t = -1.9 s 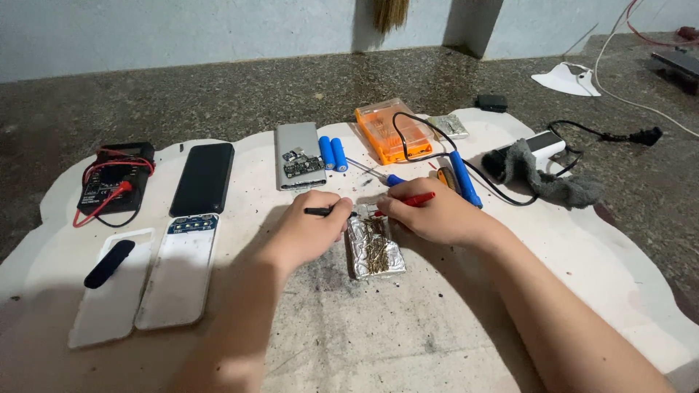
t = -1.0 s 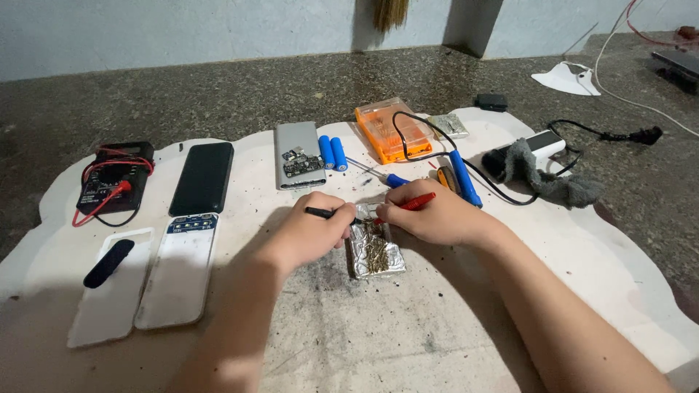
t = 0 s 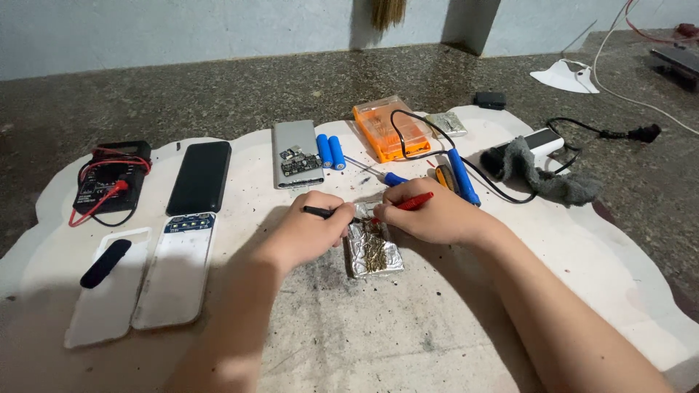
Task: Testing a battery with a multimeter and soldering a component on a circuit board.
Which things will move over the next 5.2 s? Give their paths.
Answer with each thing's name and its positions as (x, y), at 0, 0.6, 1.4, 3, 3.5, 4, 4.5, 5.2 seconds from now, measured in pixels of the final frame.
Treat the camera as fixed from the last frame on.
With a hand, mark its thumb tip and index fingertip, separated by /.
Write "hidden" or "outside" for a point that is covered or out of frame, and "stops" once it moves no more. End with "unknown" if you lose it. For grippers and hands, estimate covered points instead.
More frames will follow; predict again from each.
black multimeter probe: (327, 213) (330, 214) (322, 200) hidden hidden hidden (315, 191) (322, 211)
left hand: (348, 210)/(343, 244) (350, 214)/(343, 246) (358, 204)/(322, 187) unknown
right hand: (383, 213)/(389, 229) (385, 213)/(396, 230) (382, 216)/(394, 229) (383, 220)/(383, 223) (381, 216)/(384, 222) (384, 214)/(386, 220) (379, 214)/(379, 218) (382, 215)/(384, 223)

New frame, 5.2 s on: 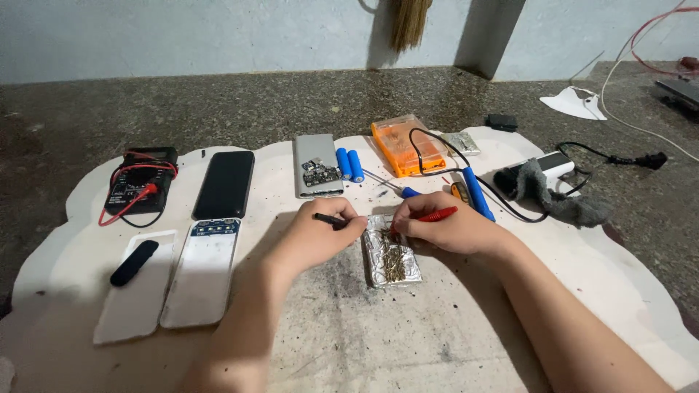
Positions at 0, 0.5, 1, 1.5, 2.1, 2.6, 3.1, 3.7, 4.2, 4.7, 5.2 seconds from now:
left hand: (360, 226)/(356, 235) (361, 225)/(354, 240) (364, 223)/(357, 246) (365, 230)/(355, 256) (365, 230)/(358, 255) (365, 230)/(359, 254) (368, 231)/(357, 254) (364, 234)/(355, 255) (367, 243)/(358, 261) (364, 240)/(360, 262) (366, 241)/(365, 258)
right hand: (396, 230)/(398, 238) (395, 228)/(399, 241) (397, 225)/(401, 244) (398, 230)/(401, 245) (397, 230)/(397, 243) (395, 233)/(397, 245) stops

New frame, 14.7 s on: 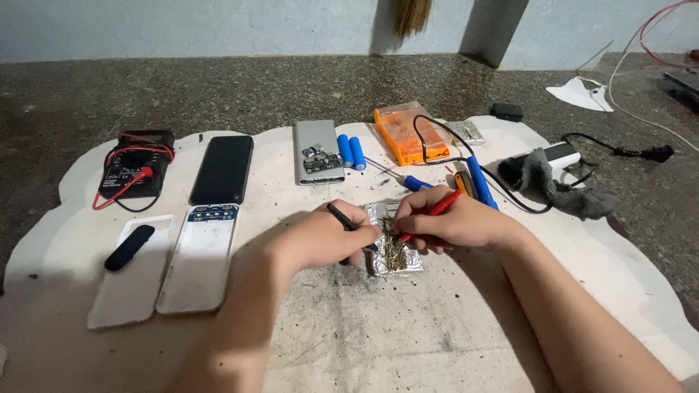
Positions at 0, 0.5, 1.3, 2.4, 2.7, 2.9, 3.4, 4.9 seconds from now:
black multimeter probe: (351, 226) (356, 226) (357, 228) (365, 208) (368, 202) (372, 198) (385, 200) (266, 182)
red multimeter probe: (434, 212) (438, 212) (435, 214) (424, 209) (417, 205) (415, 195) (393, 206) (261, 181)
left hand: (369, 233)/(359, 259) (383, 234)/(371, 259) (381, 238)/(371, 257) (371, 178)/(390, 181) (373, 192)/(362, 173) (378, 189)/(375, 179) (383, 210)/(381, 196) (264, 198)/(261, 198)
right hand: (403, 227)/(399, 235) (405, 227)/(402, 232) (405, 231)/(403, 237) (492, 162)/(393, 168) (415, 195)/(399, 150) (414, 189)/(405, 165) (395, 211)/(390, 182) (407, 188)/(404, 180)

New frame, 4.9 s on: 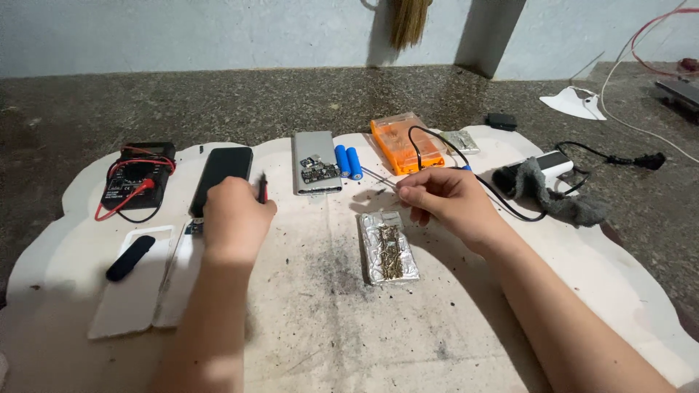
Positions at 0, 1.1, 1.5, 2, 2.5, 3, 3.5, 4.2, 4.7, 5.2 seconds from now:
orange and black tester screwdriver: (463, 200) (463, 200) (463, 200) (464, 201) (467, 157) (411, 181) (415, 183) stops
left hand: (264, 208)/(260, 207) (284, 198)/(276, 202) (369, 234)/(350, 220) (389, 281)/(357, 210) (395, 292)/(359, 210) (391, 295)/(357, 218) (389, 299)/(366, 218) stops
right hand: (403, 197)/(401, 189) (456, 165)/(456, 165) (458, 179)/(465, 176) (450, 202)/(469, 193) (470, 150)/(473, 148) (413, 184)/(409, 176) (401, 202)/(407, 187) stops

